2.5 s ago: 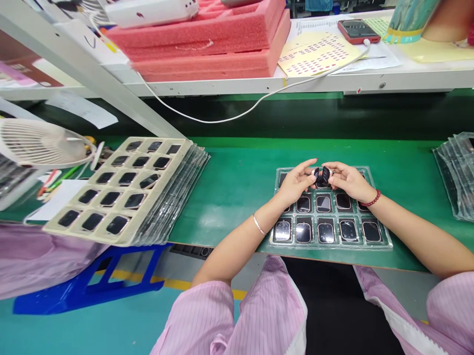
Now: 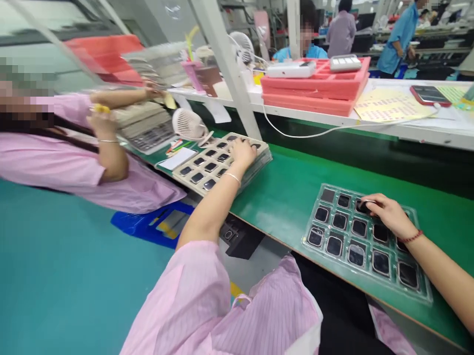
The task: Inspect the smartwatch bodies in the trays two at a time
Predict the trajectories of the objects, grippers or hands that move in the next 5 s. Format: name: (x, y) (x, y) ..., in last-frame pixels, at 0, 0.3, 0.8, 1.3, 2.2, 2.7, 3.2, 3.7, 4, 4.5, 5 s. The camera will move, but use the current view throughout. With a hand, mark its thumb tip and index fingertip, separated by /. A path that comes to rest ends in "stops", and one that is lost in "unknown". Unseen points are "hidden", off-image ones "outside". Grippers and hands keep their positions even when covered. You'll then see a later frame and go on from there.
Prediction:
smartwatch body with black screen: (364, 206) (329, 195) (331, 191) (333, 187) stops
smartwatch body with black screen: (344, 200) (345, 200) (347, 200) (355, 197) (356, 193) (356, 196) (355, 197) stops
smartwatch body with black screen: hidden hidden (363, 206) (377, 197) (371, 194) (375, 199) stops
left hand: (259, 149)/(255, 142) (308, 172)/(311, 167) (351, 204)/(351, 200) (357, 198)/(358, 188) (357, 197)/(360, 188) (354, 202)/(359, 192) (357, 202)/(361, 193) (359, 200)/(361, 195) (360, 200)/(360, 195) (359, 200)/(361, 195) (353, 204)/(358, 192)
right hand: (365, 201)/(360, 201) (334, 191)/(332, 190) (363, 206)/(368, 205) (379, 199)/(373, 188) (371, 198)/(365, 187) (372, 203)/(367, 192) (372, 202)/(366, 194) (370, 201)/(365, 196) (369, 201)/(365, 197) (369, 201)/(364, 197) (369, 206)/(364, 193)

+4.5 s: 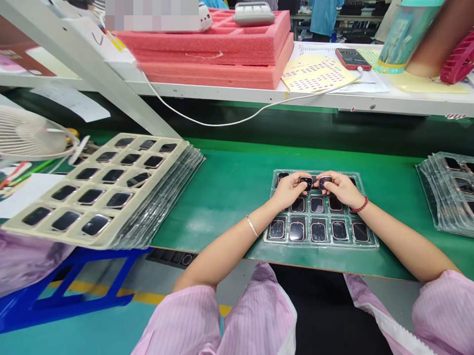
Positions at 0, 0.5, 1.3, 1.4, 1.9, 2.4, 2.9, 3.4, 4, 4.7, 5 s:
left hand: (311, 184)/(313, 178) (307, 189)/(309, 175) (307, 188)/(306, 167) (308, 188)/(305, 166) (307, 188)/(305, 165) (308, 181)/(309, 172) (306, 189)/(311, 176) (309, 184)/(311, 180) (309, 184)/(312, 180) (308, 188)/(310, 178) (308, 188)/(310, 177)

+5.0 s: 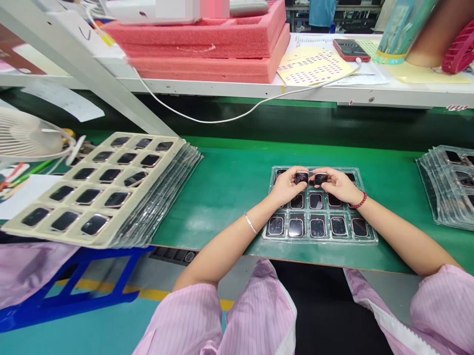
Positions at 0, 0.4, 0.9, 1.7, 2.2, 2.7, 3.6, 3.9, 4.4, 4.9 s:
left hand: (306, 185)/(308, 173) (305, 185)/(308, 173) (304, 185)/(308, 174) (299, 188)/(309, 172) (305, 184)/(308, 172) (305, 184)/(308, 170) (308, 176)/(308, 178) (305, 174)/(308, 173) (305, 180)/(309, 169) (306, 181)/(308, 174)

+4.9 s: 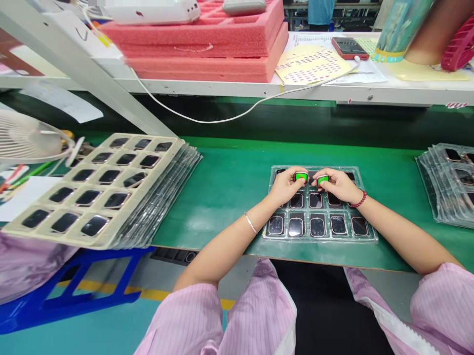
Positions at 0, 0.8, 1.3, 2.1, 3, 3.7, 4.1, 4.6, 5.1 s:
smartwatch body with black screen: (301, 177) (301, 177) (302, 176) (301, 175) (301, 175) (296, 165) (304, 175) stops
smartwatch body with black screen: (323, 179) (321, 179) (322, 179) (320, 179) (321, 177) (333, 160) (324, 172) (324, 177) (324, 178)
left hand: (305, 180)/(308, 174) (306, 184)/(308, 172) (305, 185)/(309, 169) (304, 183)/(308, 168) (304, 184)/(306, 165) (289, 158)/(306, 170) (307, 186)/(308, 167) stops
right hand: (318, 184)/(313, 180) (319, 187)/(312, 177) (319, 187)/(313, 177) (321, 187)/(312, 175) (319, 187)/(312, 169) (339, 151)/(322, 165) (319, 183)/(318, 165) (319, 186)/(318, 175) (319, 185)/(317, 176)

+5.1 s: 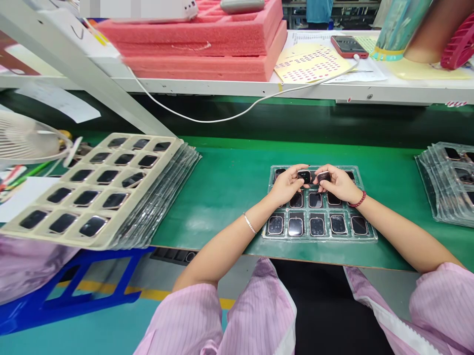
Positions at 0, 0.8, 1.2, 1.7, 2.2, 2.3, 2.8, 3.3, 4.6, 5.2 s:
smartwatch body with black screen: (324, 177) (324, 178) (324, 178) (324, 179) (323, 178) (323, 178) (323, 178) (323, 179) (366, 353) (329, 176)

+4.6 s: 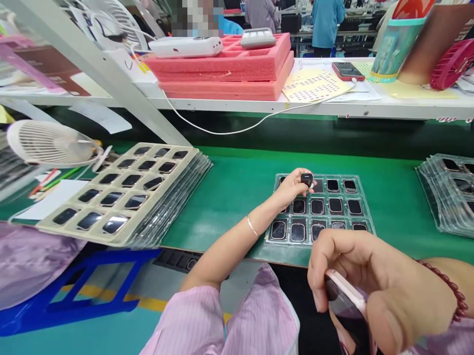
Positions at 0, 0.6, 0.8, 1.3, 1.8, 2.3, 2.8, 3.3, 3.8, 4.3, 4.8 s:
smartwatch body with black screen: (307, 179) (307, 185) (307, 186) (268, 211) (279, 189) (307, 185) (305, 185) (304, 184) (313, 186) stops
smartwatch body with black screen: (348, 311) (330, 184) (329, 185) (348, 191) (385, 203) (327, 185) (326, 185) (325, 185) (320, 186) stops
left hand: (307, 189)/(309, 175) (309, 194)/(312, 181) (309, 193)/(312, 181) (269, 201)/(282, 172) (276, 200)/(294, 167) (309, 192)/(312, 182) (307, 193)/(309, 182) (309, 191)/(310, 176) (312, 190)/(311, 175) (313, 191)/(312, 178) (314, 192)/(312, 179)

